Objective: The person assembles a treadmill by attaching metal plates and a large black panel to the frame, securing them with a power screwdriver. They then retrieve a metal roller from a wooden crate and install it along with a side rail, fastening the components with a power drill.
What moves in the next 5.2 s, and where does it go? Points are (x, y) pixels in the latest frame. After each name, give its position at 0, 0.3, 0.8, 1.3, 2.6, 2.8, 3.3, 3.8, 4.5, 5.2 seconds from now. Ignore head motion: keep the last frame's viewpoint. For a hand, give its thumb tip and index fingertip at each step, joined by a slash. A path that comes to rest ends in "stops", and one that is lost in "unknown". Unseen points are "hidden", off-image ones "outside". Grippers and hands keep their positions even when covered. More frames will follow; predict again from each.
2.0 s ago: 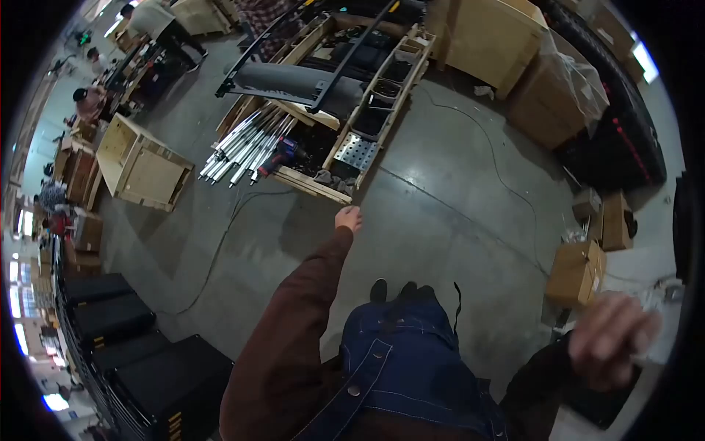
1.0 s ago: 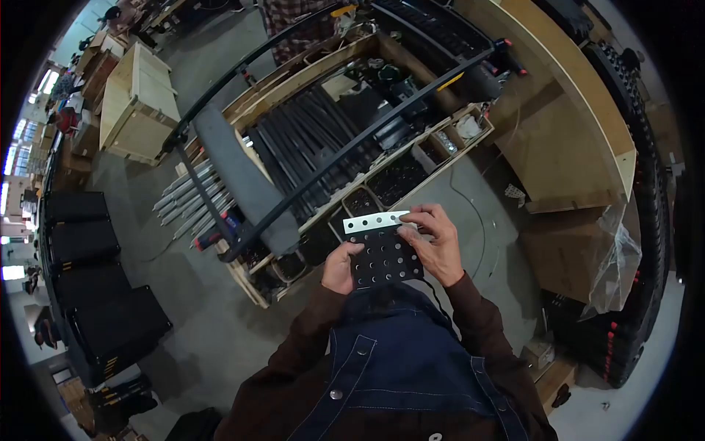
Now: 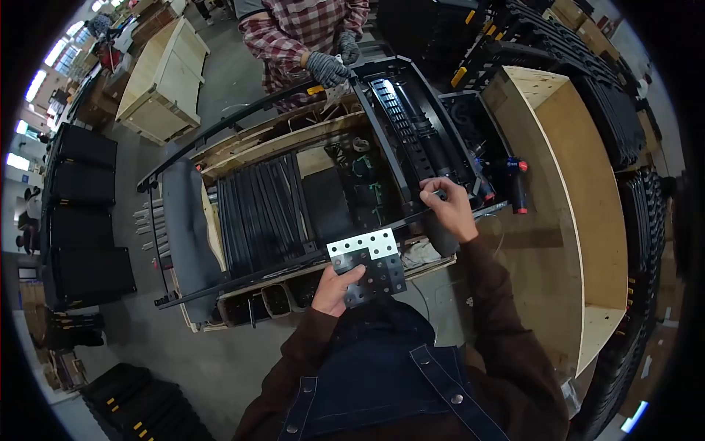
white sheet of black adhesive pads: (367, 266) (366, 284) (360, 277) (304, 295) (258, 311) (243, 315) (265, 332) (264, 300) (302, 341) (302, 341)
left hand: (362, 268)/(364, 255) (364, 285)/(366, 273) (350, 286)/(352, 277) (263, 315)/(266, 305) (199, 340)/(198, 334) (187, 341)/(186, 336) (203, 355)/(204, 349) (215, 322)/(214, 314) (203, 321)/(194, 319) (174, 304)/(164, 294)
right hand: (424, 193)/(426, 191) (414, 203)/(418, 202) (366, 247)/(365, 236) (247, 285)/(250, 282) (185, 335)/(181, 332) (172, 342)/(168, 341) (168, 292)/(172, 291) (171, 296)/(168, 280) (166, 298)/(165, 287) (293, 294)/(293, 291)

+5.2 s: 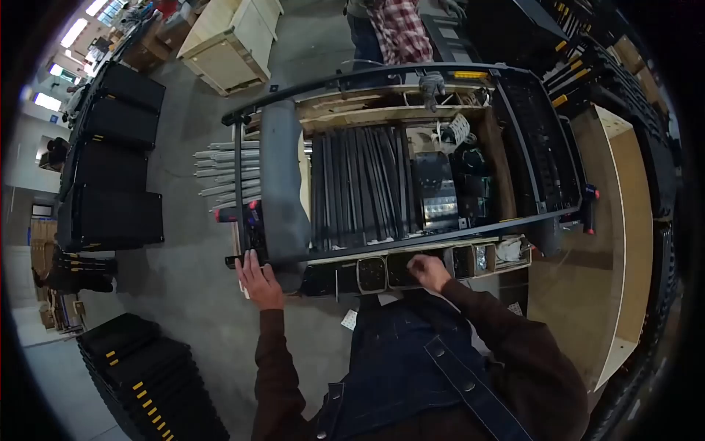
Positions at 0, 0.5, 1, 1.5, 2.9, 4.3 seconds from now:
long black support bar: hidden (409, 183) (405, 176) (386, 180) (440, 321) (554, 229)
large black treadmill deck panel with belt: hidden hidden hidden hidden (611, 54) (397, 97)
left hand: (266, 265)/(253, 251) (269, 262)/(261, 246) (267, 264)/(257, 249) (266, 265)/(255, 250) (434, 315)/(440, 313) (461, 215)/(447, 186)
right hand: (412, 270)/(411, 267) (399, 227)/(407, 223) (399, 230)/(407, 221) (391, 218)/(386, 219) (483, 335)/(475, 332) (580, 300)/(573, 271)

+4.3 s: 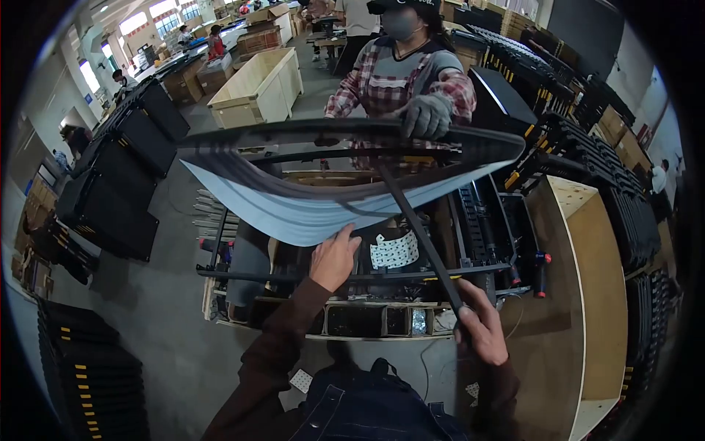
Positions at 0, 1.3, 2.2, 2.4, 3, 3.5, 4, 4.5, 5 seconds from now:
long black support bar: (424, 243) (379, 225) hidden hidden hidden hidden hidden hidden hidden
large black treadmill deck panel with belt: (347, 171) (348, 199) (347, 221) (346, 223) (347, 226) (344, 223) (349, 230) (358, 232) (342, 219)
left hand: (355, 240)/(347, 219) (273, 175)/(283, 184) (289, 258)/(292, 265) (302, 270)/(297, 282) (291, 251)/(284, 225) (205, 254)/(201, 247) (202, 259)/(201, 258) (198, 257)/(195, 258) (316, 386)/(314, 391)
right hand: (466, 307)/(460, 285) (380, 233)/(374, 242) (473, 251)/(477, 259) (477, 253)/(489, 249) (484, 242)/(481, 219) (486, 256)/(485, 249) (480, 252)/(482, 250) (470, 329)/(469, 332) (480, 319)/(480, 318)

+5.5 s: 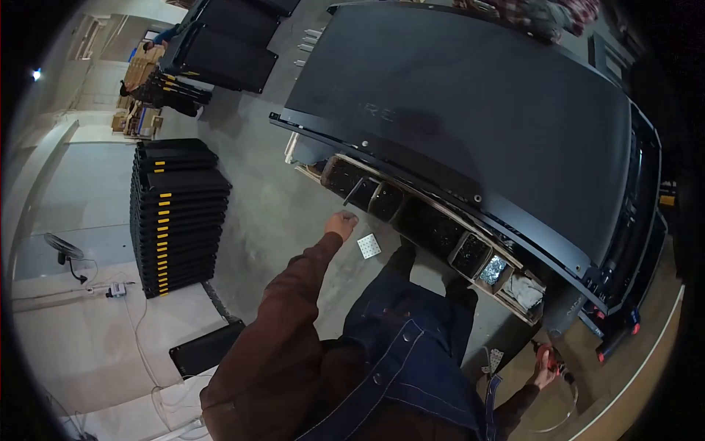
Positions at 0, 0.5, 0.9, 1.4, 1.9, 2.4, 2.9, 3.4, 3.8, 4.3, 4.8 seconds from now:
orange pneumatic screwdriver: (548, 359) (501, 401) (487, 320) (505, 291) (541, 290) (504, 213) (479, 196) (493, 195) (484, 204) stops
left hand: (356, 220)/(353, 218) (352, 181)/(349, 177) (356, 190)/(362, 188) (399, 253)/(415, 250) (449, 253)/(454, 248) (474, 192)/(484, 210) (443, 184)/(450, 190) (433, 200)/(443, 207) (378, 281)/(381, 286) (344, 309)/(340, 308) (342, 306)/(339, 307)
right hand: (547, 353)/(552, 353) (517, 416)/(533, 396) (490, 318)/(517, 292) (523, 287)/(542, 258) (547, 275)/(562, 259) (476, 197)/(509, 169) (450, 192)/(470, 160) (457, 193)/(495, 151) (408, 276)/(415, 267) (366, 252)/(365, 247) (374, 253)/(374, 250)

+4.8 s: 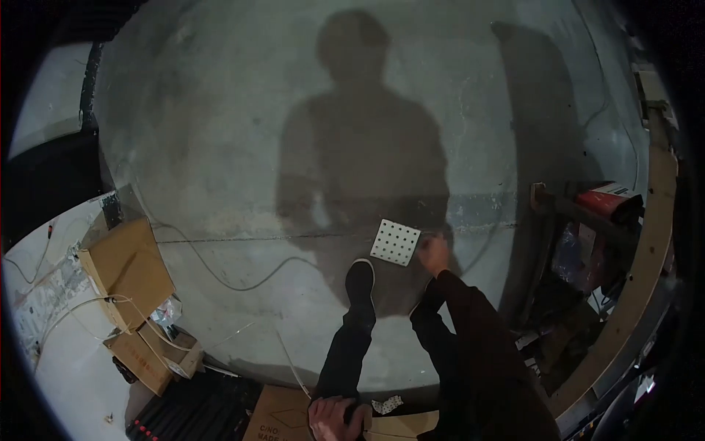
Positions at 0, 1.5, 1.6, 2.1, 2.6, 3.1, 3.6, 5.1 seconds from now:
left hand: (367, 392)/(355, 385) outside unknown

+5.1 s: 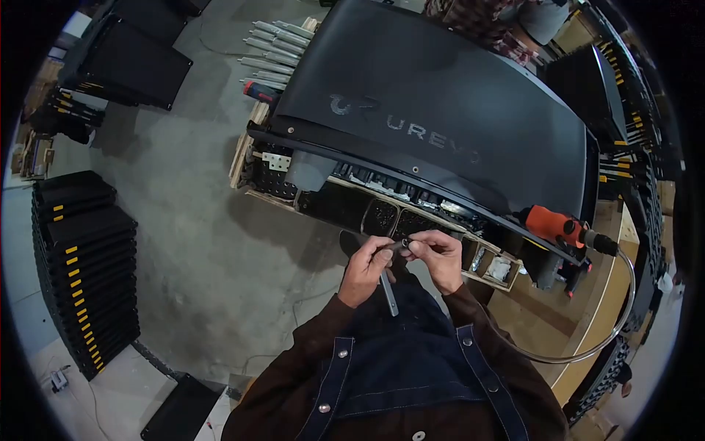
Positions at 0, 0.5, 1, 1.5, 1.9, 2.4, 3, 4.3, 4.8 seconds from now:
orange pneumatic screwdriver: (555, 227) (555, 227) (557, 231) (560, 225) (561, 215) (558, 217) (555, 222) (528, 353) (540, 329)
small silver wrench: (388, 291) (431, 285) (464, 280) (473, 253) (477, 247) (480, 249) hidden (371, 221) (371, 221)
left hand: (389, 251)/(393, 245) (470, 275)/(478, 258) (483, 237)/(483, 241) (488, 209)/(493, 212) (485, 205)/(488, 204) (494, 210)/(496, 206) (467, 222)/(465, 217) (418, 247)/(420, 235) (423, 230)/(428, 229)
right hand: (413, 245)/(409, 239) (490, 273)/(495, 266) (538, 252)/(556, 229) (544, 236)/(555, 191) (554, 220)/(558, 198) (546, 223)/(552, 206) (540, 211)/(556, 187) (532, 349)/(540, 346) (545, 325)/(554, 318)

